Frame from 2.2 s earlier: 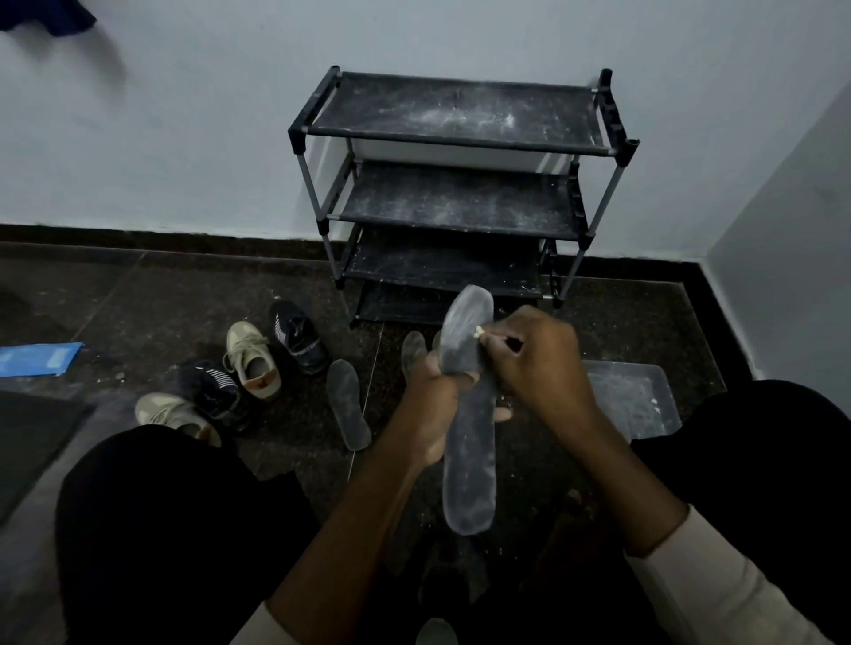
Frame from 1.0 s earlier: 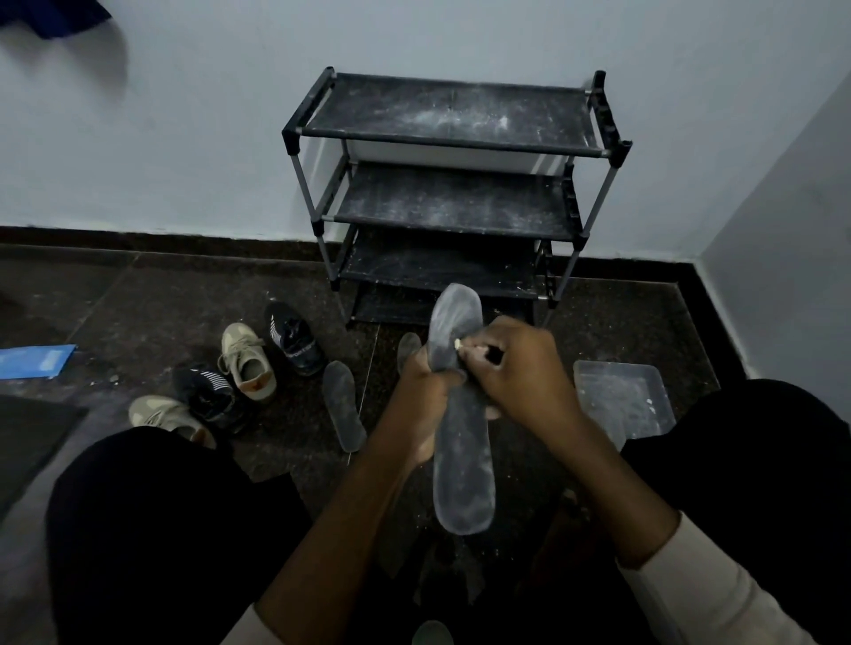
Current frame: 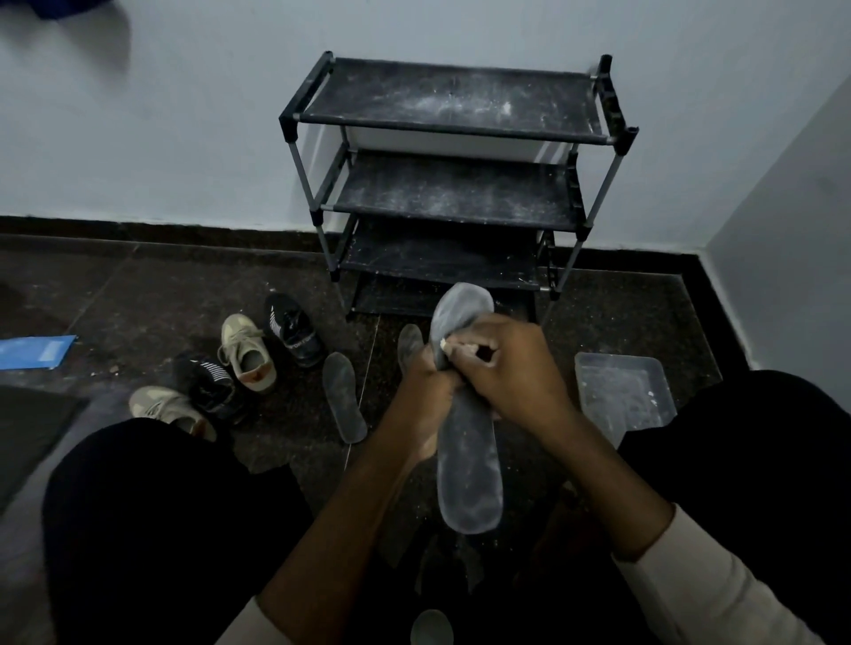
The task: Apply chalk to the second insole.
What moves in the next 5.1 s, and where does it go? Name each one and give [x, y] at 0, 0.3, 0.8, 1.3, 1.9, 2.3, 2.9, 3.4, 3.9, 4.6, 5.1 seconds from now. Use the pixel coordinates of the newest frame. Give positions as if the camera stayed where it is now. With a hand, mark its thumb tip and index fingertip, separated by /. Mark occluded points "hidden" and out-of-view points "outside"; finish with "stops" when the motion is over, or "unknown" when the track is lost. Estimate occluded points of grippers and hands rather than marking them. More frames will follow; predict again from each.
plain dark grey insole: [468, 411] [469, 412] [473, 414] [469, 418] [471, 419] [468, 429] [465, 417] [466, 417] [467, 413] [472, 415] [473, 417]
small white chalk piece: [445, 344] [446, 347] [472, 323] [448, 339] [455, 325] [454, 325] [442, 354] [449, 350] [476, 319] [473, 319] [465, 332]
left hand: [470, 367]/[483, 356] [468, 367]/[482, 357] [479, 378]/[491, 352] [483, 374]/[490, 342] [494, 375]/[490, 323] [492, 376]/[494, 325] [484, 363]/[485, 334] [492, 378]/[486, 324] [468, 363]/[466, 337] [469, 362]/[474, 343] [473, 364]/[476, 347]
right hand: [452, 345]/[445, 355] [454, 347]/[445, 355] [478, 322]/[474, 329] [458, 333]/[448, 335] [464, 329]/[456, 321] [464, 327]/[456, 322] [453, 354]/[444, 351] [458, 347]/[447, 350] [482, 319]/[478, 307] [482, 322]/[477, 333] [475, 333]/[467, 334]

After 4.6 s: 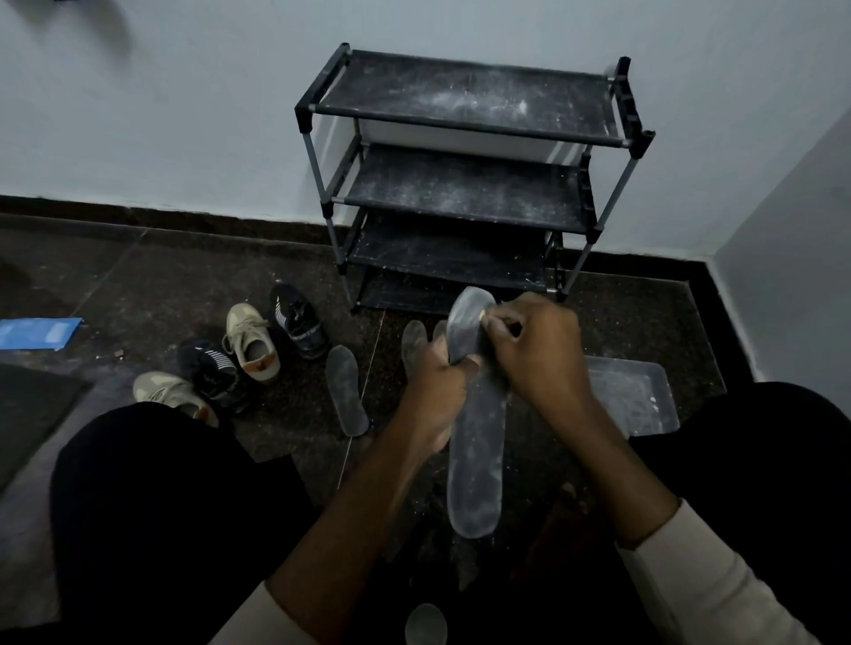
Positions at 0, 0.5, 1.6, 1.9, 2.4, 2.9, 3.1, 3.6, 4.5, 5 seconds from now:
plain dark grey insole: [479, 412] [480, 414] [487, 423] [485, 421] [488, 424] [492, 427] [487, 426] [488, 434] [479, 429] [477, 428]
small white chalk piece: [484, 317] [475, 329] [481, 317] [478, 323] [481, 322] [502, 318] [466, 337] [480, 316] [461, 335] [465, 323]
left hand: [477, 359]/[483, 340] [481, 361]/[485, 344] [482, 362]/[486, 337] [479, 365]/[490, 344] [486, 360]/[490, 333] [490, 366]/[488, 333] [483, 360]/[498, 340] [494, 364]/[504, 322] [497, 359]/[492, 315] [495, 359]/[490, 305]
right hand: [493, 320]/[487, 330] [485, 330]/[478, 331] [493, 318]/[484, 316] [489, 330]/[481, 322] [485, 322]/[485, 314] [507, 314]/[504, 313] [474, 341]/[467, 336] [489, 319]/[484, 312] [475, 339]/[467, 331] [479, 327]/[473, 320]

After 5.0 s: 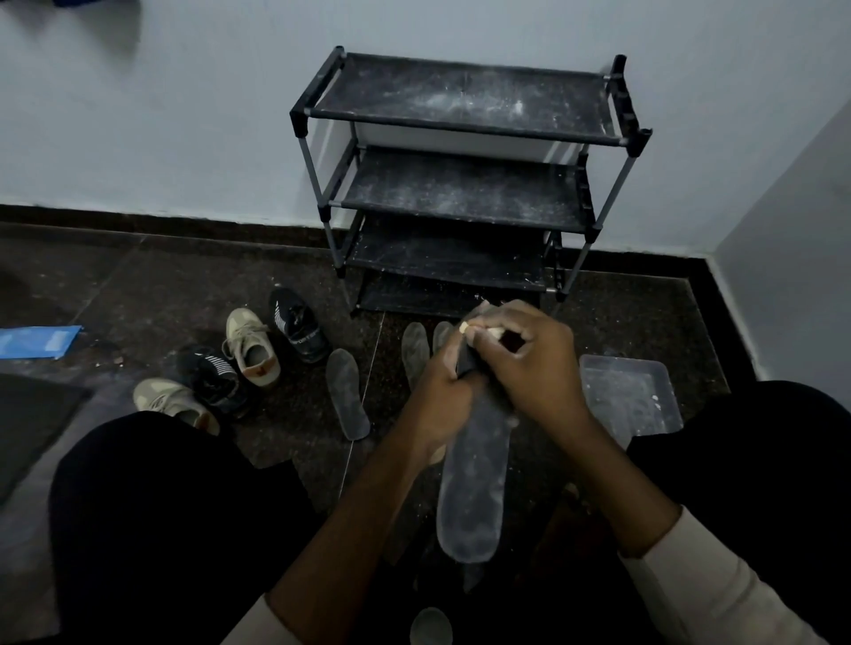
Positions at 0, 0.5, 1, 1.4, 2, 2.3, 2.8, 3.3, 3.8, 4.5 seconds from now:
plain dark grey insole: [477, 432] [488, 436] [477, 428] [488, 434] [492, 435] [492, 436] [494, 435] [487, 425] [495, 434] [499, 440]
small white chalk piece: [464, 327] [503, 299] [501, 306] [488, 311] [489, 306] [479, 308] [472, 313] [491, 312] [486, 309] [474, 319]
left hand: [494, 362]/[489, 307] [507, 378]/[504, 308] [491, 354]/[479, 323] [488, 367]/[491, 333] [486, 369]/[489, 320] [483, 367]/[488, 325] [483, 366]/[489, 321] [482, 352]/[481, 333] [487, 354]/[495, 322] [478, 360]/[496, 338]
right hand: [478, 330]/[471, 323] [512, 300]/[507, 300] [512, 308]/[510, 303] [497, 315]/[494, 310] [499, 308]/[494, 305] [490, 312]/[487, 309] [488, 316]/[482, 315] [501, 316]/[499, 311] [496, 313]/[490, 316] [489, 320]/[481, 322]

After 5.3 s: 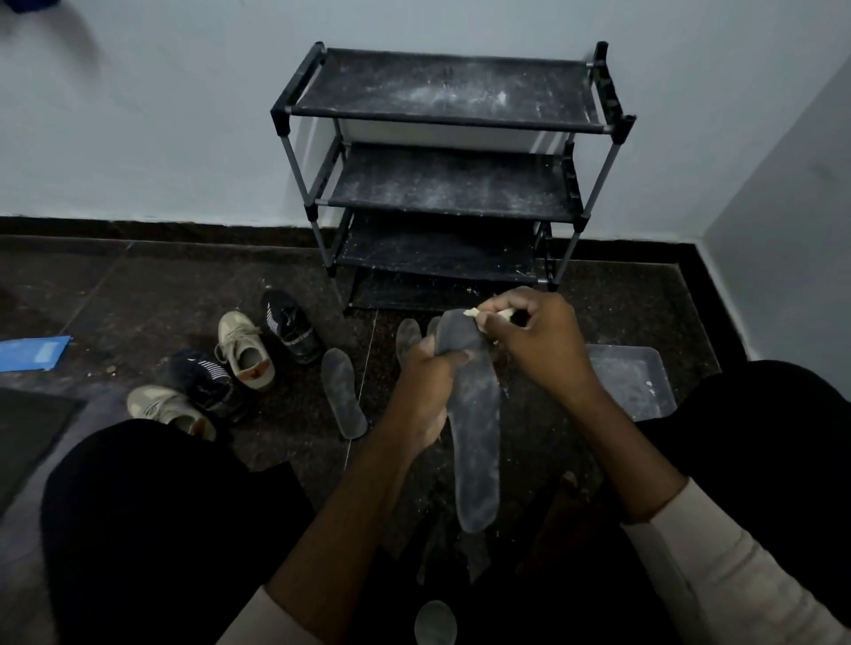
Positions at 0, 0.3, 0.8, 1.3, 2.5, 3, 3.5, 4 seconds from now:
plain dark grey insole: [473, 418] [476, 423] [482, 426] [474, 417] [473, 416] [467, 407] [476, 401] [471, 398]
small white chalk piece: [472, 313] [468, 316] [475, 314] [469, 333] [469, 320] [476, 324] [459, 321] [461, 328]
left hand: [466, 337]/[449, 329] [459, 337]/[474, 330] [463, 339]/[465, 355] [455, 327]/[454, 318] [449, 325]/[461, 329] [434, 327]/[443, 314] [441, 343]/[451, 332] [438, 340]/[444, 327]
right hand: [485, 315]/[482, 312] [479, 319]/[475, 322] [487, 316]/[481, 324] [481, 330]/[479, 338] [481, 316]/[480, 322] [484, 322]/[480, 323] [471, 323]/[467, 325] [475, 329]/[471, 336]

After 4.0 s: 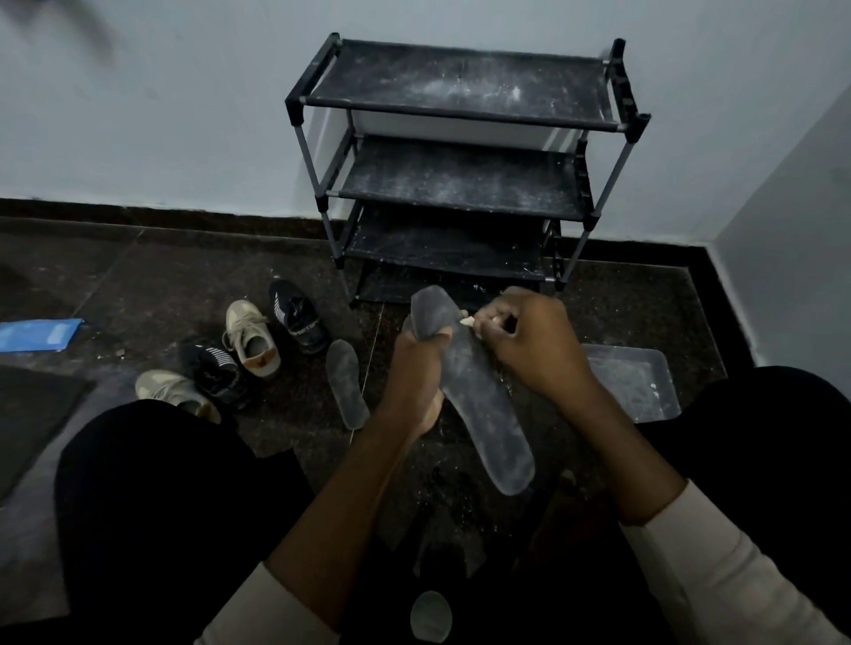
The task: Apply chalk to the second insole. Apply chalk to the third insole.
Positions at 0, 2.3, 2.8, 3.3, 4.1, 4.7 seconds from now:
plain dark grey insole: [476, 391] [375, 366] stops
grey insole with wavy streaks: [411, 332] [411, 332] [411, 332] [412, 343] [427, 327] [451, 265]
small white chalk piece: [468, 322] [388, 366] [404, 351] [425, 363] [444, 350] [455, 299]
left hand: [445, 333]/[451, 320] [366, 367]/[362, 370] [379, 360]/[376, 360] [410, 362]/[404, 363] [424, 364]/[417, 351] [415, 289]/[442, 293]
right hand: [482, 323]/[477, 329] [383, 363]/[389, 372] [401, 347]/[408, 360] [423, 365]/[430, 368] [444, 354]/[440, 356] [466, 303]/[454, 303]

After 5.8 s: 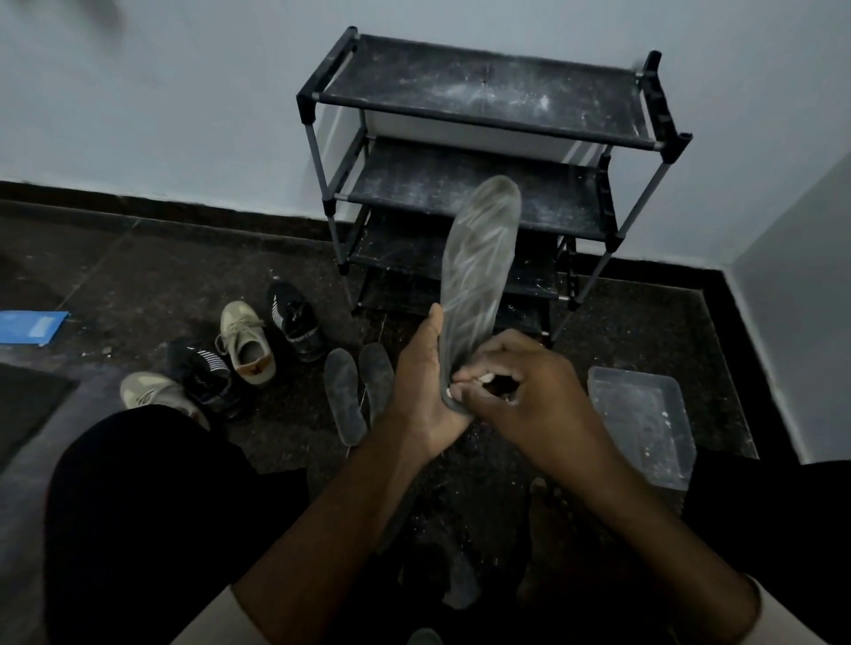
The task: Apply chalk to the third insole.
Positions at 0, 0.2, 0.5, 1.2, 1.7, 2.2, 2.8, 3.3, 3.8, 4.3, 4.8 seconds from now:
grey insole with wavy streaks: [476, 286] [477, 279] [477, 278] [493, 279] [484, 276] [482, 276] [478, 274] [481, 272] [486, 281] [504, 280] [493, 282]
small white chalk piece: [457, 391] [463, 379] [459, 383] [461, 378] [460, 401] [461, 387] [466, 384] [486, 372] [475, 378] [489, 361] [472, 380]
left hand: [439, 309]/[489, 314] [442, 304]/[490, 314] [438, 305]/[490, 316] [447, 312]/[499, 321] [448, 306]/[495, 319] [442, 310]/[493, 320] [439, 305]/[487, 311] [441, 308]/[495, 313] [448, 315]/[503, 317] [460, 317]/[504, 316] [454, 318]/[508, 321]
right hand: [457, 390]/[456, 377] [459, 385]/[465, 363] [456, 385]/[457, 365] [470, 378]/[462, 380] [464, 400]/[464, 416] [468, 390]/[470, 408] [472, 390]/[469, 394] [498, 375]/[494, 381] [486, 384]/[479, 385] [498, 365]/[498, 373] [482, 387]/[480, 393]

